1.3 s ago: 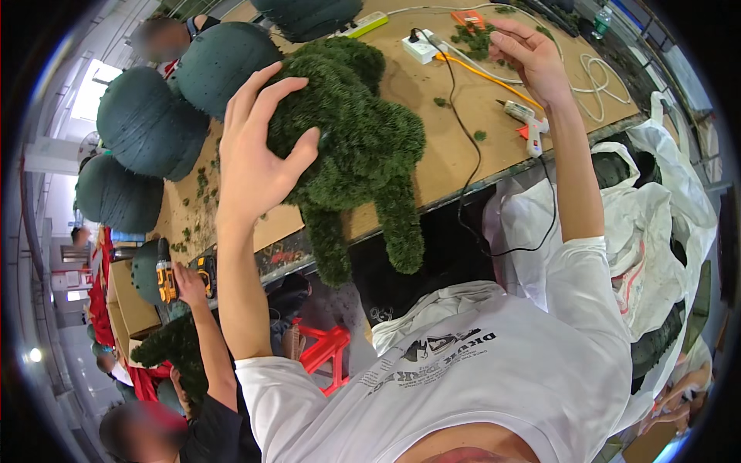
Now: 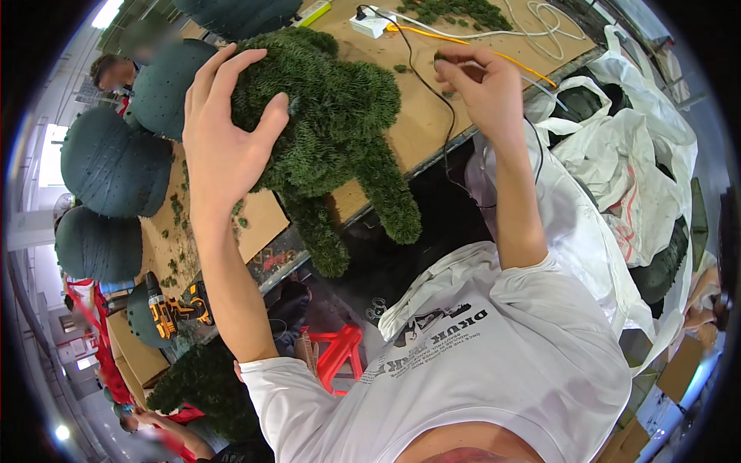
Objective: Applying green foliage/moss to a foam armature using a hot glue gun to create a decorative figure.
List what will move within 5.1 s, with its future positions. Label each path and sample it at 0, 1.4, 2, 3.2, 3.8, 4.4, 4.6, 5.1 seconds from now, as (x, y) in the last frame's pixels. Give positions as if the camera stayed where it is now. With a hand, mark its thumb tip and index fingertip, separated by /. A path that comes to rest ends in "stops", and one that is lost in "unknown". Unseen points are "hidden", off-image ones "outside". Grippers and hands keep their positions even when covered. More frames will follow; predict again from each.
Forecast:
white hot glue gun with orange trigger: hidden (446, 93) (393, 129) (398, 126) (397, 129) (512, 75) (527, 62) (490, 70)
small green foliage sprig: (439, 57) hidden (427, 115) stops
right hand: (435, 68)/(434, 58) (440, 149)/(419, 124) (399, 173)/(386, 155) (396, 174)/(389, 151) (394, 176)/(391, 160) (493, 117)/(485, 105) (514, 71)/(516, 83) (446, 89)/(452, 87)

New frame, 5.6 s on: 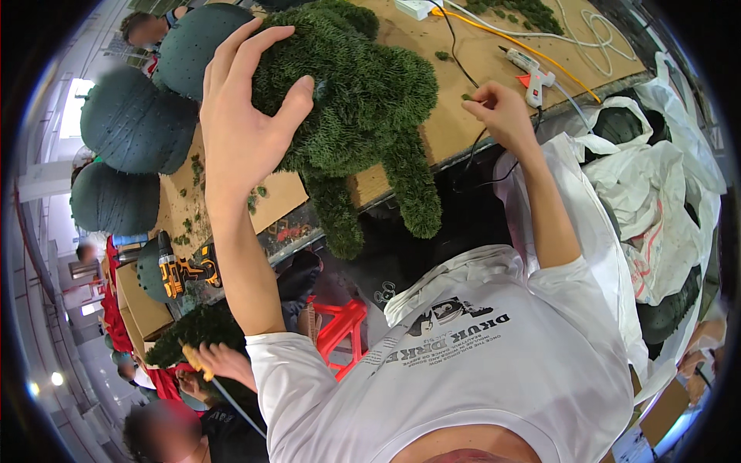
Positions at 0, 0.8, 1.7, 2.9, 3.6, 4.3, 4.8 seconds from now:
small green foliage sprig: (467, 98) (323, 69) (328, 86) (325, 83) (308, 82) (323, 90) (341, 80)
left hand: (298, 76)/(288, 29) (306, 74)/(300, 25) (310, 77)/(284, 27) (313, 81)/(287, 25) (308, 77)/(300, 25) stops
right hand: (465, 107)/(476, 103) (343, 83)/(334, 53) (352, 88)/(352, 80) (349, 94)/(360, 88) (344, 92)/(381, 73) (347, 98)/(379, 90) (339, 88)/(377, 84)

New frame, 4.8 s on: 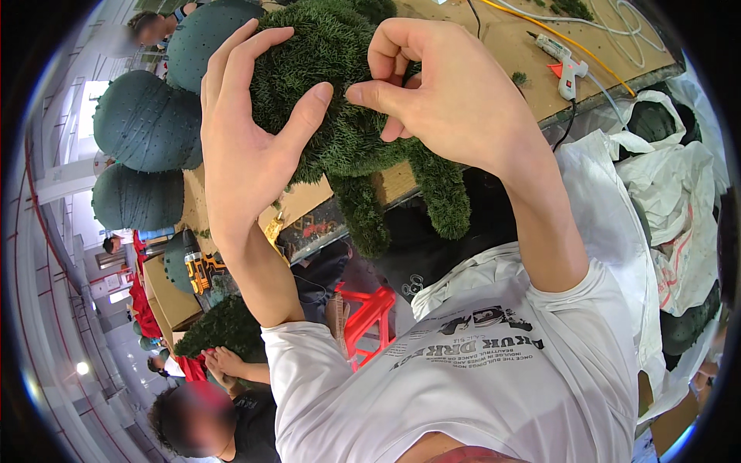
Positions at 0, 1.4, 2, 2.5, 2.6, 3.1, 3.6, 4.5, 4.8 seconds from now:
left hand: (313, 86)/(285, 32) (313, 86)/(291, 28) (308, 87)/(276, 30) (300, 90)/(272, 35) (308, 91)/(283, 35) (310, 90)/(278, 33) (296, 88)/(275, 37) (377, 136)/(374, 85) (345, 84)/(343, 79)
right hand: (351, 93)/(393, 86) (353, 93)/(388, 84) (350, 85)/(384, 86) (360, 84)/(385, 83) (365, 82)/(387, 82) (340, 87)/(373, 88) (350, 81)/(391, 73) (469, 200)/(462, 210) (465, 217)/(458, 225)

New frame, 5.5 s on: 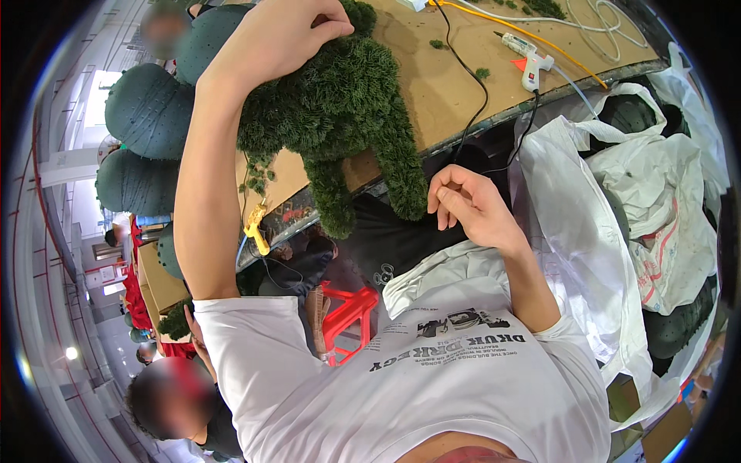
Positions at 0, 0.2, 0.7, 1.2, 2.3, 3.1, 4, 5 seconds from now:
left hand: (343, 32)/(337, 27) (384, 145)/(387, 138) (364, 98)/(367, 99) (345, 108)/(349, 103) (357, 92)/(355, 86) (345, 48)/(344, 43) (372, 67)/(369, 63) (363, 170)/(355, 176)
right hand: (440, 193)/(433, 196) (454, 186)/(448, 191) (458, 220)/(452, 224) (468, 223)/(462, 227) (471, 220)/(466, 224) unknown

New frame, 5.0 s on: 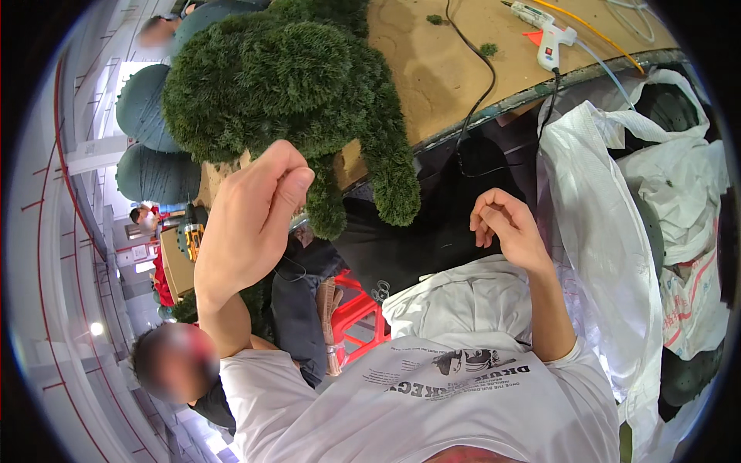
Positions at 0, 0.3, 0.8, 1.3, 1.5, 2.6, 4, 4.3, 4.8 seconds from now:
white hot glue gun with orange trigger: (550, 31) (550, 31) (550, 31) (550, 31) (550, 31) (550, 31) (550, 31) (551, 29) (571, 24)
left hand: (305, 181)/(299, 188) (434, 317)/(428, 312) (445, 243)/(437, 220) (432, 250)/(429, 236) (423, 259)/(420, 247) (428, 230)/(430, 234) (424, 244)/(429, 241) (331, 275)/(319, 248) (270, 129)/(179, 99)
right hand: (483, 210)/(477, 215) (480, 206)/(472, 213) (449, 220)/(444, 226) (432, 245)/(429, 248) (419, 253)/(419, 256) (300, 36)/(310, 24) (462, 148)/(462, 138) (538, 52)/(566, 64) (561, 56)/(562, 52)

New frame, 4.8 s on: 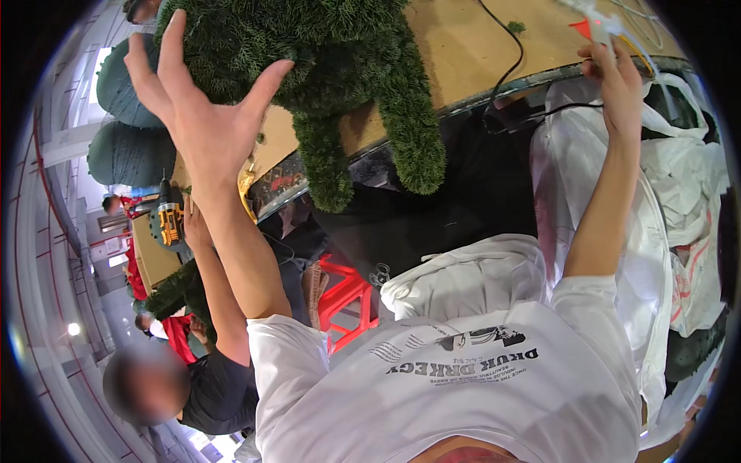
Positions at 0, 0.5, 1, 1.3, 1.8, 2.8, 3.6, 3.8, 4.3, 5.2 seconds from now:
white hot glue gun with orange trigger: (597, 21) (505, 107) (385, 99) stops
left hand: (293, 63)/(190, 8) (277, 51)/outside (275, 38)/outside (266, 51)/outside (271, 50)/outside unknown
right hand: (588, 47)/(585, 44) (462, 150)/(449, 121) (359, 126)/(373, 118) (355, 123)/(367, 113) stops

